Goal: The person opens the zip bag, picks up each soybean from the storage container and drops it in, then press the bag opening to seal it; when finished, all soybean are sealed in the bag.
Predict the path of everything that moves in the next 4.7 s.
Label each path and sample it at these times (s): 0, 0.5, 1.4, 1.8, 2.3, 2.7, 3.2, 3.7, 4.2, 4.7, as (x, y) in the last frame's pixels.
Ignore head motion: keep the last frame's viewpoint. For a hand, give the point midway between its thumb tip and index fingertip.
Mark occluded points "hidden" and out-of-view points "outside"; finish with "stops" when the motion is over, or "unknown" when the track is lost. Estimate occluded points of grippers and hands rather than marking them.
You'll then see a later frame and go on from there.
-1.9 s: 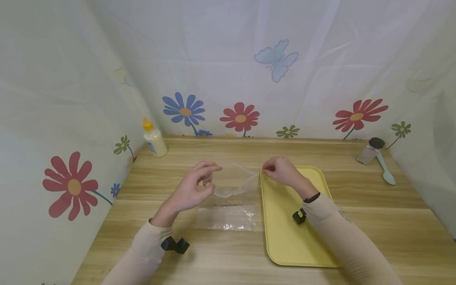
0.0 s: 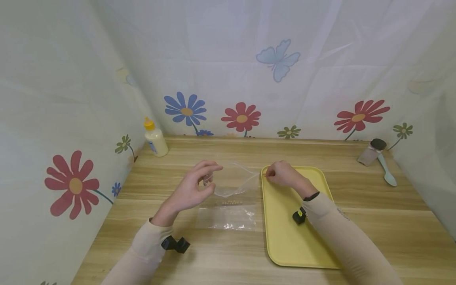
small yellow soybean: hidden (266, 172) (263, 166) (261, 164) (258, 162) (253, 164) (248, 165) (244, 167) hidden hidden
right hand: (261, 177) (261, 173) (258, 167) (257, 163) (254, 162) (250, 164) (243, 168) (240, 169) (242, 167) (249, 162)

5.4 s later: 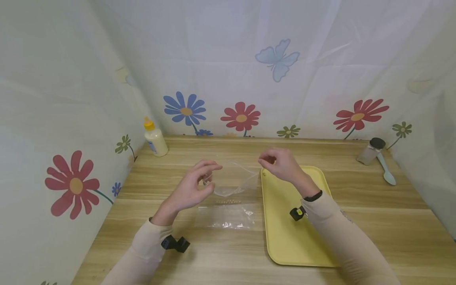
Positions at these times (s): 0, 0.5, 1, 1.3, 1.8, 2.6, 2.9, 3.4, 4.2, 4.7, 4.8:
small yellow soybean: (264, 173) hidden hidden hidden hidden hidden hidden hidden (265, 167) (264, 164) (263, 163)
right hand: (254, 161) (256, 165) (257, 169) (258, 171) (259, 172) (260, 173) (260, 173) (260, 173) (259, 168) (258, 165) (258, 164)

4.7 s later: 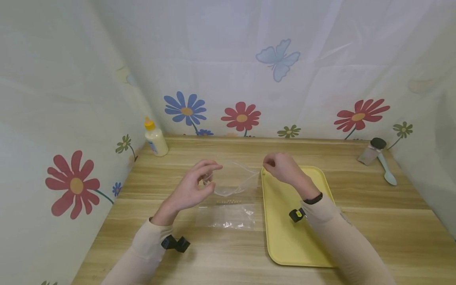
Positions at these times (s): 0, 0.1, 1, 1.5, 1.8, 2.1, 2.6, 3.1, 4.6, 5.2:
small yellow soybean: (264, 164) (264, 163) (256, 157) (247, 162) (243, 165) hidden hidden hidden hidden hidden
right hand: (259, 165) (258, 164) (251, 159) (243, 163) (238, 166) (238, 165) (242, 163) (247, 160) (254, 164) (256, 168)

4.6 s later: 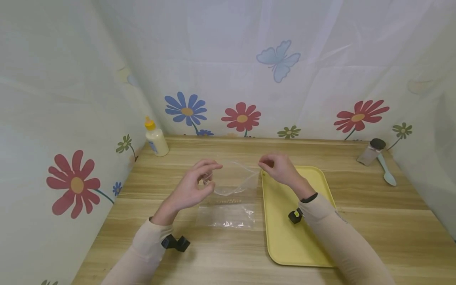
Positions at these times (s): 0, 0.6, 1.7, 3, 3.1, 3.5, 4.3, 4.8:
small yellow soybean: hidden hidden hidden (265, 168) (265, 167) (264, 166) (261, 163) (257, 160)
right hand: (254, 164) (257, 168) (259, 174) (260, 169) (259, 168) (259, 166) (256, 163) (252, 161)

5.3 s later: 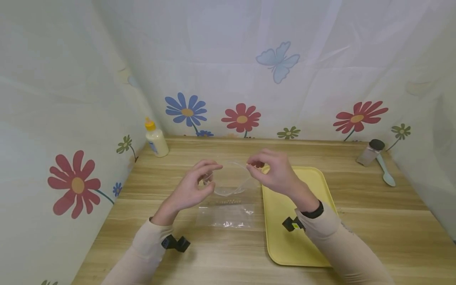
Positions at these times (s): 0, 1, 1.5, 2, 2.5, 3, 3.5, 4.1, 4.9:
clear plastic zip bag: (229, 196) (230, 195) (230, 194) (231, 191) (237, 186) (239, 179) (244, 173) (246, 174) (251, 176)
left hand: (215, 175) (214, 175) (212, 174) (213, 173) (215, 167) (217, 159) (221, 145) (264, 144) (258, 151)
right hand: (243, 166) (245, 165) (247, 173) (251, 172) (258, 164) (265, 155) (273, 149) (274, 147) (277, 151)

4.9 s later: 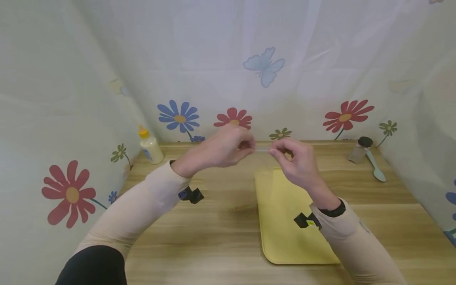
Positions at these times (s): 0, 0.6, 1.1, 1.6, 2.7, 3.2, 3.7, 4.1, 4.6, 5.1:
clear plastic zip bag: (241, 177) (244, 178) (238, 197) (226, 227) (223, 235) (224, 215) (225, 209) (225, 209) (225, 210) hidden
left hand: (247, 152) (216, 154) (196, 168) (178, 201) (176, 203) (187, 179) (196, 169) (199, 171) (201, 173) unknown
right hand: (265, 151) (274, 152) (274, 166) (269, 194) (262, 198) (249, 177) (245, 170) (244, 173) (243, 175) unknown

